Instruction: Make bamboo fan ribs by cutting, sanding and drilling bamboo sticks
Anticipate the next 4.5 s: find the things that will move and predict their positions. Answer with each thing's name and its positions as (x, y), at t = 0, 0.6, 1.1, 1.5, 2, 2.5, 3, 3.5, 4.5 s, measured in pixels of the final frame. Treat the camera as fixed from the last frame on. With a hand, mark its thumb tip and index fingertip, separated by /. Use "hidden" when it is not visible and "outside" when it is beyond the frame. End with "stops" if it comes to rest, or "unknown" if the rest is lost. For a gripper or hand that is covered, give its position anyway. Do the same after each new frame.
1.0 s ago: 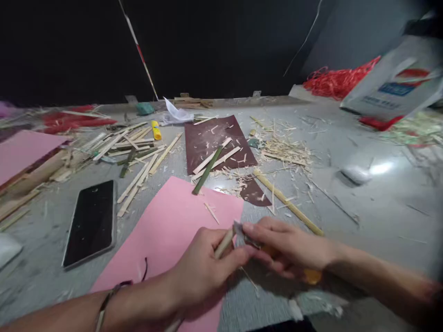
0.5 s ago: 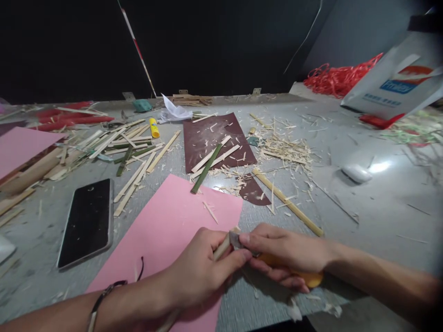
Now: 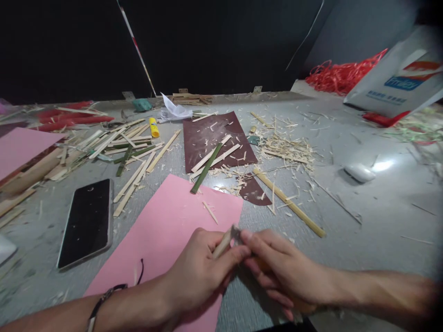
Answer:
yellow utility knife: (277, 277) (274, 237) (274, 240) (272, 239) (272, 239) (272, 238) (272, 241) (275, 249) (281, 267)
flat bamboo strip with green back: (197, 279) (202, 282) (202, 281) (205, 281) (214, 282) (219, 284) (225, 282) (202, 280) (197, 281)
left hand: (249, 245)/(237, 278) (236, 239)/(235, 281) (239, 239)/(232, 279) (246, 245)/(235, 269) (241, 241)/(232, 279) (244, 238)/(235, 271) (243, 242)/(235, 249) (229, 227)/(230, 239) (250, 253)/(240, 259)
right hand: (240, 223)/(253, 262) (238, 229)/(240, 230) (246, 222)/(238, 222) (246, 225)/(241, 229) (243, 226)/(239, 230) (245, 223)/(239, 225) (243, 223)/(241, 229) (243, 224)/(246, 238) (242, 239)/(270, 286)

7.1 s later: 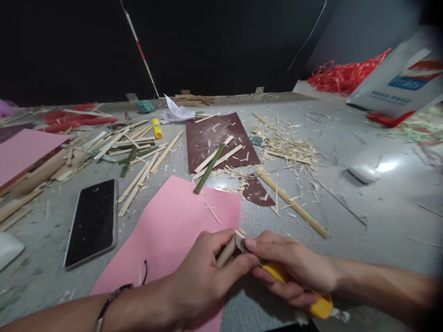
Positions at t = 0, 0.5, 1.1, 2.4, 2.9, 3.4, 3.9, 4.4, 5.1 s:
yellow utility knife: (282, 277) (280, 270) (279, 241) (292, 216) (284, 228) (286, 221) (285, 232) (287, 221) (287, 259)
flat bamboo strip with green back: (204, 284) (207, 283) (211, 281) (237, 241) (238, 239) (244, 236) (243, 242) (241, 237) (219, 251)
right hand: (243, 236)/(265, 278) (246, 224)/(259, 263) (245, 231)/(245, 228) (266, 186)/(273, 197) (250, 210)/(256, 206) (270, 182)/(263, 195) (259, 193)/(264, 212) (264, 186)/(264, 201) (251, 226)/(258, 258)

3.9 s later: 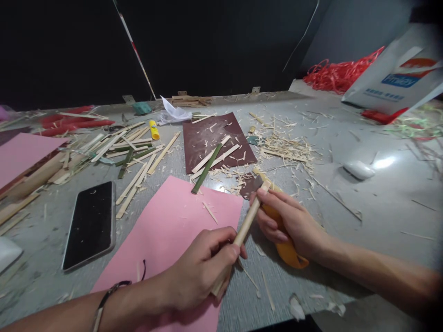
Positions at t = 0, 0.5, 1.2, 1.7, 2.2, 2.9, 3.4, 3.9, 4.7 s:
yellow utility knife: (280, 229) (282, 219) (282, 255) (280, 264) (275, 263) (279, 252) (278, 265) (273, 262) (274, 228)
flat bamboo strip with green back: (239, 240) (238, 235) (216, 249) (216, 255) (215, 249) (216, 257) (215, 259) (217, 260) (219, 260)
left hand: (243, 246)/(245, 259) (239, 238)/(245, 256) (233, 232)/(236, 246) (248, 245)/(240, 255) (245, 230)/(237, 249) (241, 239)/(237, 255) (253, 251)/(247, 268) unknown
right hand: (255, 192)/(260, 210) (260, 184)/(260, 200) (247, 224)/(254, 255) (241, 236)/(255, 269) (242, 225)/(251, 256) (245, 227)/(259, 257) (242, 238)/(260, 269) (248, 217)/(256, 249) (245, 218)/(256, 227)

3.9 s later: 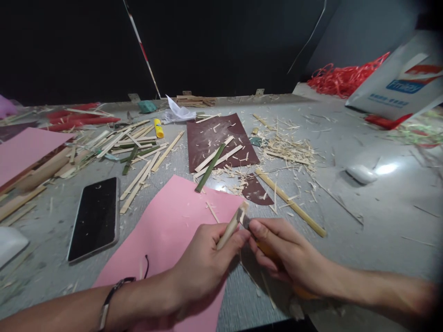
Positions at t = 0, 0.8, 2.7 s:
yellow utility knife: (276, 260) (277, 227) (291, 210)
flat bamboo strip with green back: (219, 257) (221, 257) (210, 180)
right hand: (252, 216)/(258, 248) (249, 216)/(258, 226) (264, 181)/(271, 190)

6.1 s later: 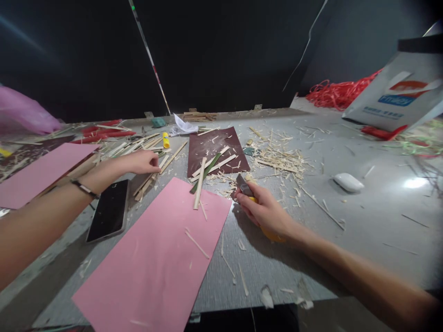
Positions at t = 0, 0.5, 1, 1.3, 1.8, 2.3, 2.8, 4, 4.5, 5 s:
pale flat bamboo strip: (148, 181) (151, 172) (164, 165) (179, 191) (204, 214) (213, 217) (194, 176) (203, 172) hidden hidden
bunch of green and pale bamboo strips: (210, 167) (210, 167) (210, 167) (210, 167) (210, 167) (210, 167) (210, 167) (210, 168) (213, 153) (167, 158)
left hand: (160, 172)/(155, 169) (167, 162)/(164, 158) (178, 152)/(175, 159) (198, 182)/(197, 183) (221, 201)/(222, 213) (218, 211)/(215, 228) (200, 172)/(195, 179) (214, 167)/(210, 163) (216, 161)/(213, 160) (181, 144)/(171, 155)
right hand: (236, 196)/(237, 199) (236, 195)/(238, 200) (235, 195)/(237, 200) (235, 195)/(238, 201) (239, 187)/(244, 192) (242, 183)/(248, 189) (240, 185)/(244, 189) (238, 189)/(241, 195) stops

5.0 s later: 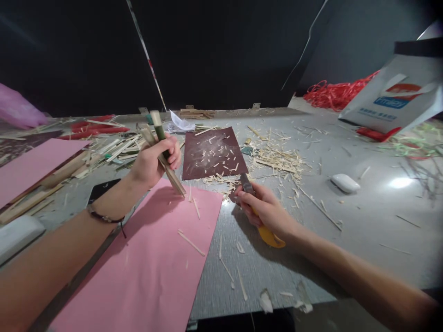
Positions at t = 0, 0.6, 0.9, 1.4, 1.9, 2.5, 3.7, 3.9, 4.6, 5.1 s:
yellow utility knife: (259, 214) (258, 214) (258, 213) (258, 214) (258, 214) (261, 212) (290, 176) stops
bunch of green and pale bamboo strips: (163, 157) (155, 151) (153, 150) (150, 154) (179, 175) (170, 172) (190, 182) (189, 185) (179, 189) (181, 184)
long pale bamboo strip: (171, 150) (168, 148) (167, 147) (162, 125) hidden hidden hidden hidden hidden hidden
yellowish bamboo strip: hidden hidden hidden hidden hidden hidden (263, 200) (263, 199) (238, 170) (208, 179)
right hand: (236, 191)/(239, 197) (237, 192)/(238, 199) (237, 192)/(238, 198) (235, 194)/(237, 201) (234, 194)/(237, 201) (241, 188)/(242, 194) (263, 203)/(260, 196) (261, 200)/(255, 192) (233, 157)/(233, 165) (198, 162)/(208, 157)

